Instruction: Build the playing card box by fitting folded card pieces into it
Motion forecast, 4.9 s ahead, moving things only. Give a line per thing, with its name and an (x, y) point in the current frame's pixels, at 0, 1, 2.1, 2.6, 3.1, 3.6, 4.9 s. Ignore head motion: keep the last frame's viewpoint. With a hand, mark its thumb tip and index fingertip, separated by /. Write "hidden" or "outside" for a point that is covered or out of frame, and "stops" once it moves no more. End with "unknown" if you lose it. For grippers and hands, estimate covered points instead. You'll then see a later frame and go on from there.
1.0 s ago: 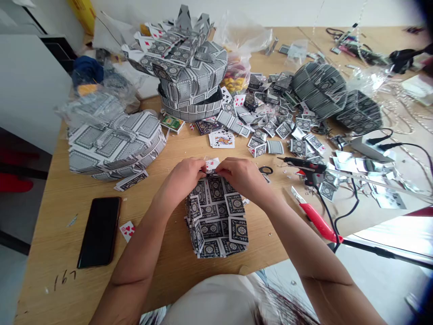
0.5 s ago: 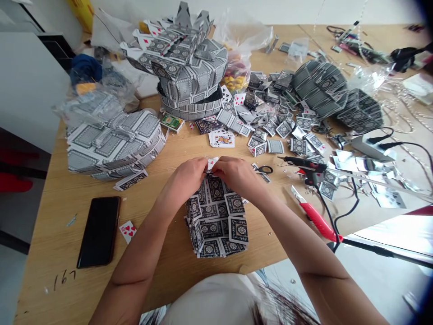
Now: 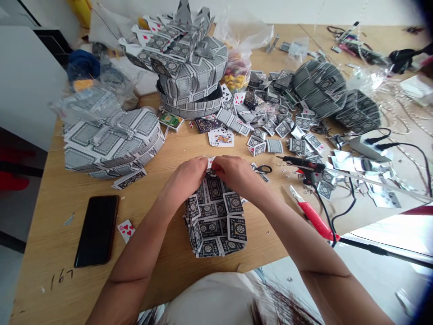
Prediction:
folded playing card strip: (210, 171) (209, 171) (210, 170) (210, 170) (220, 170) (218, 171) (227, 176)
left hand: (202, 170)/(208, 171) (201, 173)/(201, 177) (203, 171)/(205, 176) (205, 172)/(207, 171) (206, 171)/(207, 172) (205, 171)/(208, 170) (220, 170)/(222, 170)
right hand: (220, 170)/(214, 174) (217, 169)/(213, 175) (217, 169)/(216, 174) (216, 169)/(215, 171) (230, 175)/(233, 174) (228, 175)/(226, 172) (231, 181)/(229, 179)

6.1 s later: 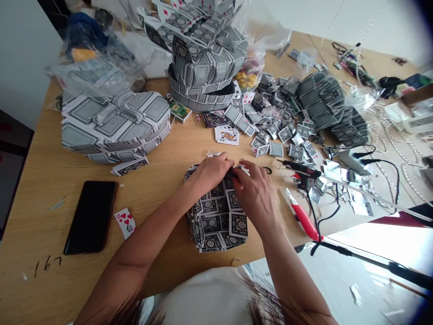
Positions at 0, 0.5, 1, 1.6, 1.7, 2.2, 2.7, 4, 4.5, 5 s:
black patterned playing card box: (216, 210) (218, 213) (226, 208) (237, 200) (234, 203) (226, 207) (224, 209) (220, 212) stops
folded playing card strip: (234, 172) (235, 172) (236, 173) (244, 174) (242, 173) (241, 171) (237, 169) (234, 170) (228, 165) (225, 165)
left hand: (225, 167)/(232, 167) (230, 165)/(234, 169) (231, 166)/(233, 167) (247, 169)/(240, 166) (246, 170)/(240, 166) (234, 167)/(234, 167) (234, 167)/(236, 169) (231, 167)/(230, 169) (218, 170)/(227, 167) (217, 169)/(218, 169)
right hand: (238, 177)/(232, 170) (236, 182)/(227, 173) (237, 201)/(230, 189) (256, 180)/(252, 174) (250, 176)/(244, 170) (252, 176)/(247, 164) (241, 171)/(237, 171) (240, 170)/(236, 168) (234, 166)/(231, 166) (233, 165)/(230, 169)

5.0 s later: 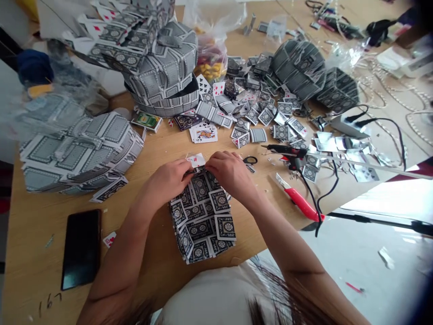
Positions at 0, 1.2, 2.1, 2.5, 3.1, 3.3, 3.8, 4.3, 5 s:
folded playing card strip: (200, 169) (204, 169) (211, 173) (212, 174) (215, 173) stops
left hand: (191, 175)/(193, 174) (197, 170)/(200, 170) (198, 170)/(207, 169) (199, 171)/(207, 168) (211, 169)/(207, 169) (212, 168)/(209, 169) (210, 166)/(208, 168) (212, 170)/(207, 169) (212, 176)/(211, 169)
right hand: (206, 167)/(207, 171) (209, 172)/(206, 172) (214, 180)/(211, 177) (214, 183)/(212, 184) (221, 179)/(220, 168) stops

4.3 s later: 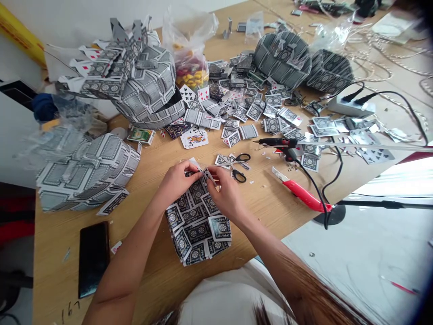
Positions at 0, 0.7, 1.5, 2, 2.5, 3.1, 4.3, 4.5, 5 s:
black patterned playing card box: (198, 220) (198, 220) (199, 221) (199, 221) (199, 221) (198, 223) (202, 223) (199, 223) (189, 229)
folded playing card strip: (206, 175) (204, 174) (204, 175) (204, 176) (203, 178) (203, 176) (202, 178) (202, 176) (192, 170)
left hand: (201, 173)/(197, 173) (201, 179)/(200, 172) (203, 182)/(199, 173) (203, 183)/(199, 173) (196, 173)/(199, 174) (196, 173)/(199, 173) (195, 176)/(197, 174) (193, 169)/(195, 168) (184, 178)/(185, 177)
right hand: (209, 181)/(204, 172) (209, 181)/(203, 171) (206, 181)/(205, 177) (210, 182)/(206, 179) (205, 184)/(200, 176) (202, 179)/(200, 177) (200, 180)/(197, 172) (199, 179)/(199, 164) (197, 164)/(196, 178)

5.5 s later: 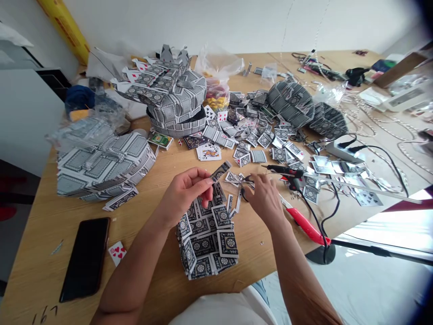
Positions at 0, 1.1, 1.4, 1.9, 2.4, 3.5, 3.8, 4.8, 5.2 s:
folded playing card strip: (219, 172) (224, 175) (230, 182) (230, 182) (229, 181) (229, 179) (229, 179) (227, 177) (221, 170)
black-handled scissors: (245, 181) (233, 211) (232, 207) (232, 207) (232, 209) (234, 207) (233, 206) (231, 205) (231, 202)
left hand: (214, 179)/(212, 182) (219, 183)/(212, 189) (224, 188)/(218, 194) (226, 188)/(218, 194) (226, 187)/(217, 194) (224, 184)/(217, 190) (221, 183)/(217, 190) (224, 181)/(218, 191) (219, 178)/(214, 186)
right hand: (245, 185)/(247, 175) (230, 238)/(219, 207) (228, 232)/(218, 207) (231, 231)/(218, 209) (232, 230)/(216, 211) (241, 223)/(220, 217) (238, 222)/(217, 213) (227, 221)/(219, 208) (230, 222)/(219, 198)

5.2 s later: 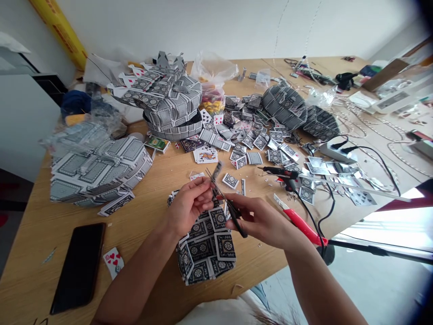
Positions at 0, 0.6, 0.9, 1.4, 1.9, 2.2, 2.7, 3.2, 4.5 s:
folded playing card strip: (216, 172) (213, 169) (220, 173) (216, 179) (206, 178) (212, 181) (209, 181) (226, 180) (207, 186)
black-handled scissors: (227, 204) (239, 193) (239, 195) (240, 201) hidden hidden hidden hidden hidden
left hand: (214, 180)/(209, 188) (214, 178)/(212, 184) (219, 180)/(215, 190) (222, 185)/(219, 198) (215, 180)/(215, 182) (216, 184)/(218, 182) (218, 182)/(218, 176) (217, 191)/(226, 182) (206, 186)/(208, 175)
right hand: (226, 225)/(216, 201) (242, 188)/(236, 188) (216, 186)/(216, 183) (221, 186)/(216, 184) (218, 182)/(215, 182) (220, 181)/(218, 184) (220, 183)/(215, 185) (221, 188)/(224, 193) (211, 195)/(205, 181)

